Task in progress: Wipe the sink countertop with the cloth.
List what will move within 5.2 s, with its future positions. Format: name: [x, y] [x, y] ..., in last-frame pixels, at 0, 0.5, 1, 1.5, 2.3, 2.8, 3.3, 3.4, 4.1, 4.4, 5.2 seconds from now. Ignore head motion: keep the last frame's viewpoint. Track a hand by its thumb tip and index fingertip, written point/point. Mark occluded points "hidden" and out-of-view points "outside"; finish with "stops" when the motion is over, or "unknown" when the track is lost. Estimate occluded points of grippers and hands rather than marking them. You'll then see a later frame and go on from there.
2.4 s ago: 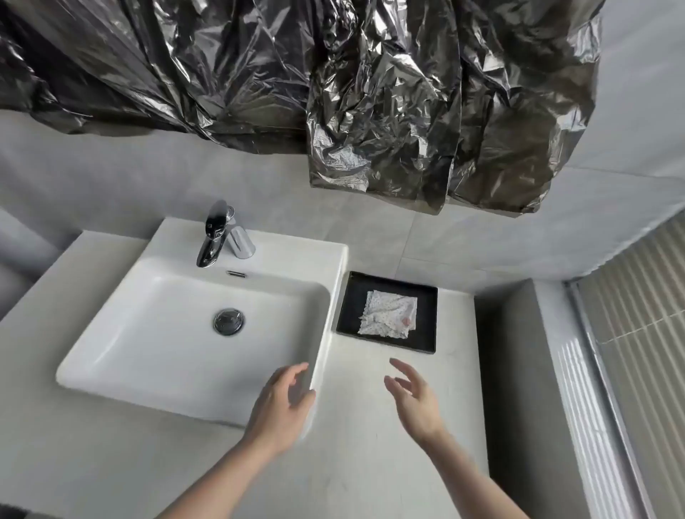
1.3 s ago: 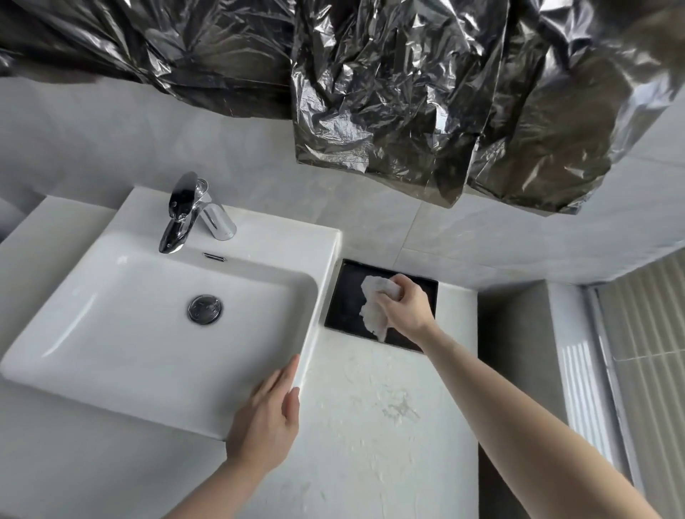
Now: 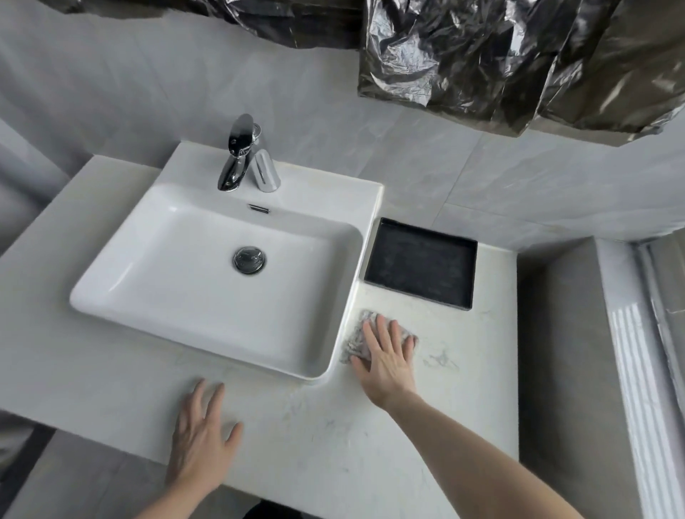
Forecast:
small white-grey cloth: [375, 338] [454, 340] [380, 322] [428, 333] [413, 326] [411, 317] [475, 346] [498, 355] [406, 340] [496, 356] [488, 377]
left hand: [241, 428]/[221, 394] [247, 400]/[220, 374] [245, 400]/[217, 373] stops
right hand: [356, 354]/[369, 320] [443, 349]/[453, 330] [354, 325]/[357, 301] [414, 331]/[435, 308] [411, 330]/[421, 306] [418, 323]/[413, 304] [482, 360]/[486, 335] [510, 368]/[513, 347] [405, 348]/[410, 320] [504, 367]/[508, 345] [485, 384]/[495, 359]

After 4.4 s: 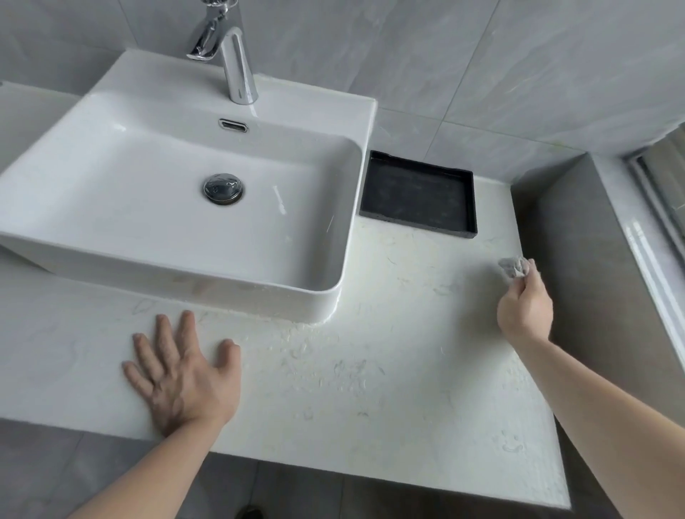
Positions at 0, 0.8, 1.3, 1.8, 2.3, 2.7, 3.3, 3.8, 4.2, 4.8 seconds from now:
small white-grey cloth: [516, 269] [507, 294] [361, 293] [513, 328] [352, 314] [449, 341] [341, 333] [515, 391] [389, 390] [541, 435]
right hand: [523, 282]/[522, 261] [503, 306]/[508, 281] [368, 311]/[365, 281] [512, 345]/[517, 317] [355, 335]/[358, 296] [452, 363]/[461, 326] [348, 357]/[349, 314] [524, 426]/[525, 380] [399, 413]/[401, 364] [555, 468]/[555, 425]

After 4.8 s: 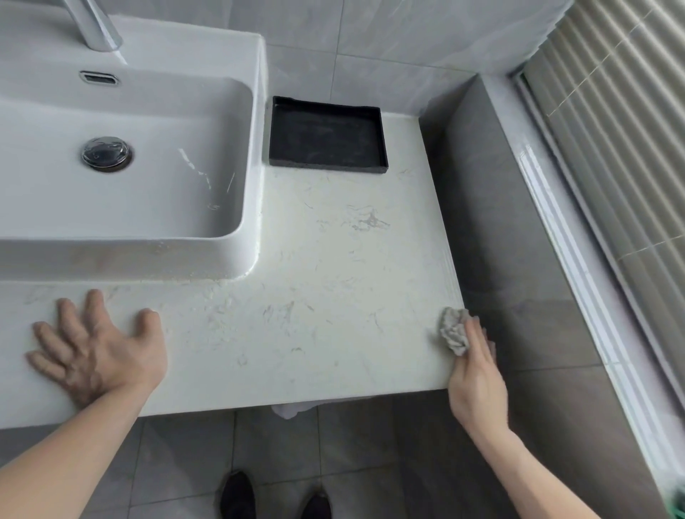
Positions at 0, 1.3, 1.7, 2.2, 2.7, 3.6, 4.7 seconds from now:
small white-grey cloth: [458, 332] [460, 320] [221, 303] [91, 321] [284, 298] [243, 302] [38, 358]
left hand: [145, 316]/[96, 298] [147, 319]/[101, 301] [139, 326]/[109, 299] outside outside outside outside
right hand: [469, 355]/[468, 322] [465, 345]/[473, 313] [238, 325]/[227, 283] [93, 342]/[103, 292] [280, 323]/[291, 294] [235, 326]/[258, 289] [43, 389]/[34, 335]

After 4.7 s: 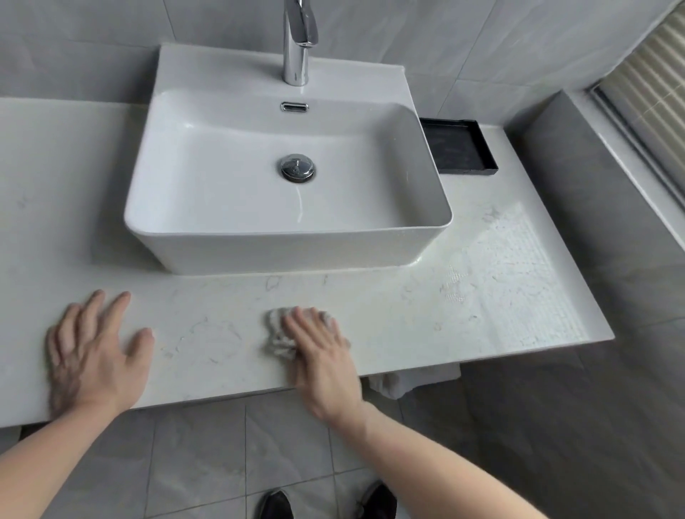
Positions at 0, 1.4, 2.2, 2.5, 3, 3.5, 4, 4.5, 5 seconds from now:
small white-grey cloth: [293, 332] [356, 327] [226, 326] [232, 329] [359, 306] [189, 364] [396, 276] [295, 288] [300, 288]
left hand: [142, 333]/[122, 302] [142, 331]/[123, 299] [132, 334]/[120, 301] [124, 335]/[123, 301] [122, 336]/[121, 300] [124, 336]/[120, 300] [125, 334]/[120, 299] [125, 336]/[124, 301] [39, 336]/[56, 304]
right hand: [300, 357]/[289, 314] [370, 346]/[355, 308] [226, 353]/[228, 307] [249, 354]/[235, 310] [351, 326]/[365, 291] [213, 384]/[186, 341] [383, 282]/[409, 266] [284, 312]/[295, 276] [315, 317]/[313, 278]

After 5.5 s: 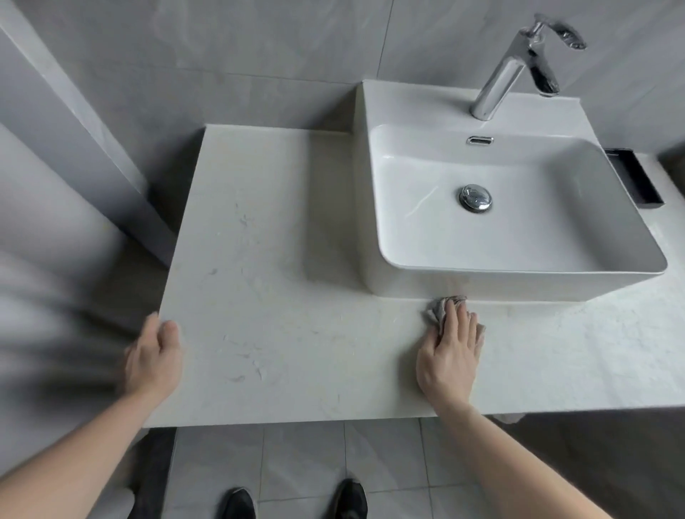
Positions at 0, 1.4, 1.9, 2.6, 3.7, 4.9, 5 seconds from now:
small white-grey cloth: [445, 312] [283, 394] [446, 329] [300, 309] [268, 234] [418, 313] [398, 312]
left hand: [167, 325]/[160, 321] [162, 322]/[162, 314] [164, 323]/[164, 314] [162, 320]/[162, 311] [162, 321]/[162, 310] [161, 320]/[172, 309] [162, 320]/[172, 308]
right hand: [439, 332]/[452, 305] [308, 410]/[275, 379] [443, 354]/[455, 321] [310, 326]/[301, 298] [275, 247]/[271, 228] [417, 332]/[421, 305] [383, 333]/[400, 303]

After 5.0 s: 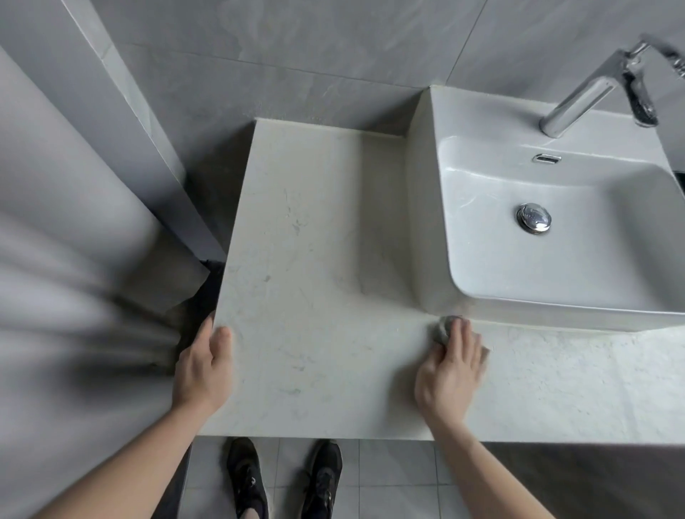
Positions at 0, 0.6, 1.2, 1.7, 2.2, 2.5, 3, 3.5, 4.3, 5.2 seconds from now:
small white-grey cloth: [454, 334] [314, 385] [464, 353] [294, 380] [400, 328] [277, 336] [281, 326] [254, 323] [373, 246] [372, 258]
right hand: [439, 355]/[454, 324] [341, 412]/[313, 369] [451, 370]/[468, 337] [316, 401]/[293, 365] [399, 347]/[404, 317] [276, 362]/[268, 320] [301, 342]/[278, 317] [261, 347]/[244, 315] [378, 259]/[374, 237] [381, 268]/[377, 248]

